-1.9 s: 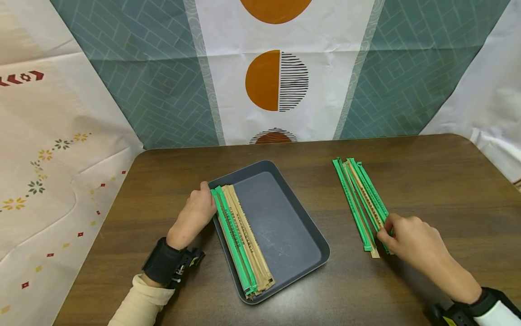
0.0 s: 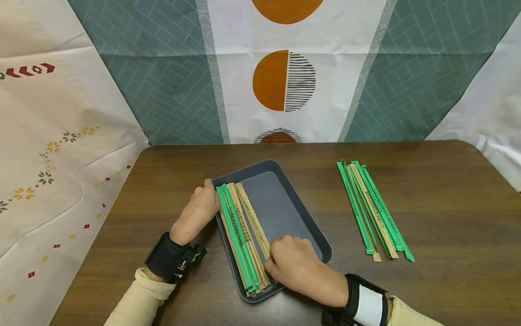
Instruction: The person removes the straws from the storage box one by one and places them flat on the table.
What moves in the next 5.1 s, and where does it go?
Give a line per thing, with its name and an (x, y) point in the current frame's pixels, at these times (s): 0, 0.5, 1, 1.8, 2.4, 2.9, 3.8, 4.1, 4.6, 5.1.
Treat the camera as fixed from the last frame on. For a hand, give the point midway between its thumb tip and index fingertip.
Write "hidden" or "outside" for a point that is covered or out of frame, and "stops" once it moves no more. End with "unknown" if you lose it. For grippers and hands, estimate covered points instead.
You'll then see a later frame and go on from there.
tan paper-wrapped straw: (257, 229) (261, 224) (306, 192) (370, 209) hidden hidden hidden hidden hidden hidden
tan paper-wrapped straw: hidden (255, 233) (255, 233) (255, 233) (255, 233) (255, 233) (259, 231) (274, 217) (352, 199) (370, 206)
right hand: (273, 264) (278, 258) (320, 229) (381, 238) (329, 226) (277, 243) (273, 257) (288, 243) (360, 223) (381, 230)

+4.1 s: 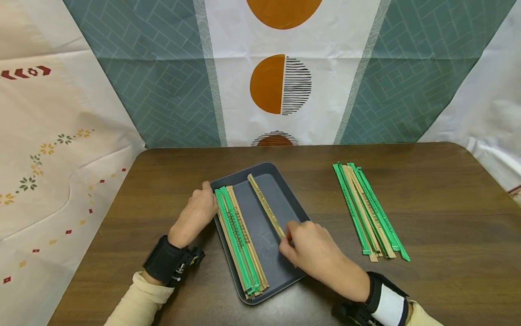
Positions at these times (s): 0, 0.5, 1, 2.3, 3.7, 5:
tan paper-wrapped straw: (273, 218) (349, 199) (366, 206) hidden hidden hidden
tan paper-wrapped straw: hidden hidden hidden hidden (280, 204) (366, 206)
right hand: (286, 243) (358, 223) (378, 229) (275, 244) (298, 235) (373, 229)

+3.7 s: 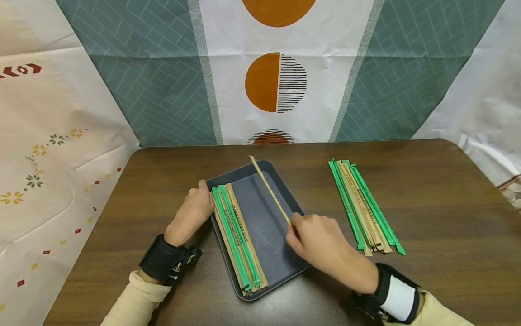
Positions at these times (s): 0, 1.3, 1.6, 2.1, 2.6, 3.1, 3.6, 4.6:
tan paper-wrapped straw: (276, 202) (361, 203) hidden hidden hidden hidden hidden hidden
tan paper-wrapped straw: hidden hidden hidden hidden (251, 229) (272, 197) (347, 181) (360, 202)
right hand: (294, 233) (368, 226) (320, 220) (255, 262) (262, 264) (289, 234) (357, 215) (359, 222)

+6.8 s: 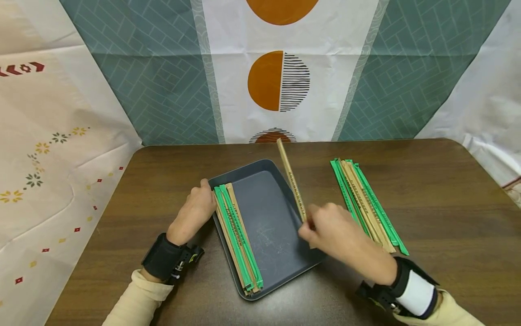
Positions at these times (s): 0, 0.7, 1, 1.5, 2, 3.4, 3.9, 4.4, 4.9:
tan paper-wrapped straw: (296, 192) (368, 204) (370, 204) hidden hidden hidden hidden hidden hidden
green paper-wrapped straw: (241, 235) (241, 235) (241, 235) (241, 235) (242, 234) (286, 197) (337, 197) (350, 204) (348, 204)
right hand: (307, 231) (384, 230) (384, 227) (324, 227) (256, 258) (299, 233) (349, 229) (368, 233) (365, 234)

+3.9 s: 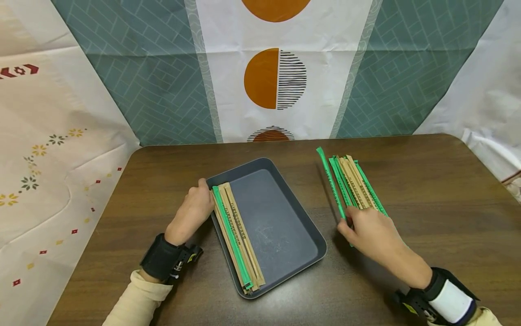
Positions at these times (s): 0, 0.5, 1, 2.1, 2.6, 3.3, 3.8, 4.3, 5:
green paper-wrapped straw: (335, 195) (348, 201) (346, 201) (347, 202) (347, 202) (347, 202) hidden hidden hidden
tan paper-wrapped straw: hidden hidden hidden (244, 230) (245, 232) (252, 227) (308, 184) (360, 193) (363, 207)
right hand: (347, 227) (366, 230) (364, 231) (252, 259) (256, 261) (264, 261) (320, 220) (371, 226) (372, 233)

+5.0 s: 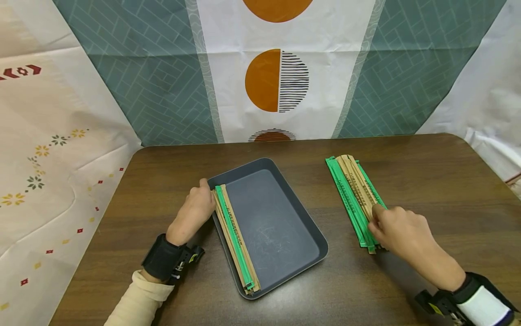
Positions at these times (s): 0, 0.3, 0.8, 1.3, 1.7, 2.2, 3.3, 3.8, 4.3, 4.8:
green paper-wrapped straw: (234, 236) (234, 236) (234, 236) (234, 236) (234, 236) (236, 237) (281, 201) (347, 195) (340, 201) (339, 198)
right hand: (375, 225) (371, 224) (338, 216) (275, 237) (253, 259) (251, 262) (296, 229) (360, 219) (358, 226) (338, 222)

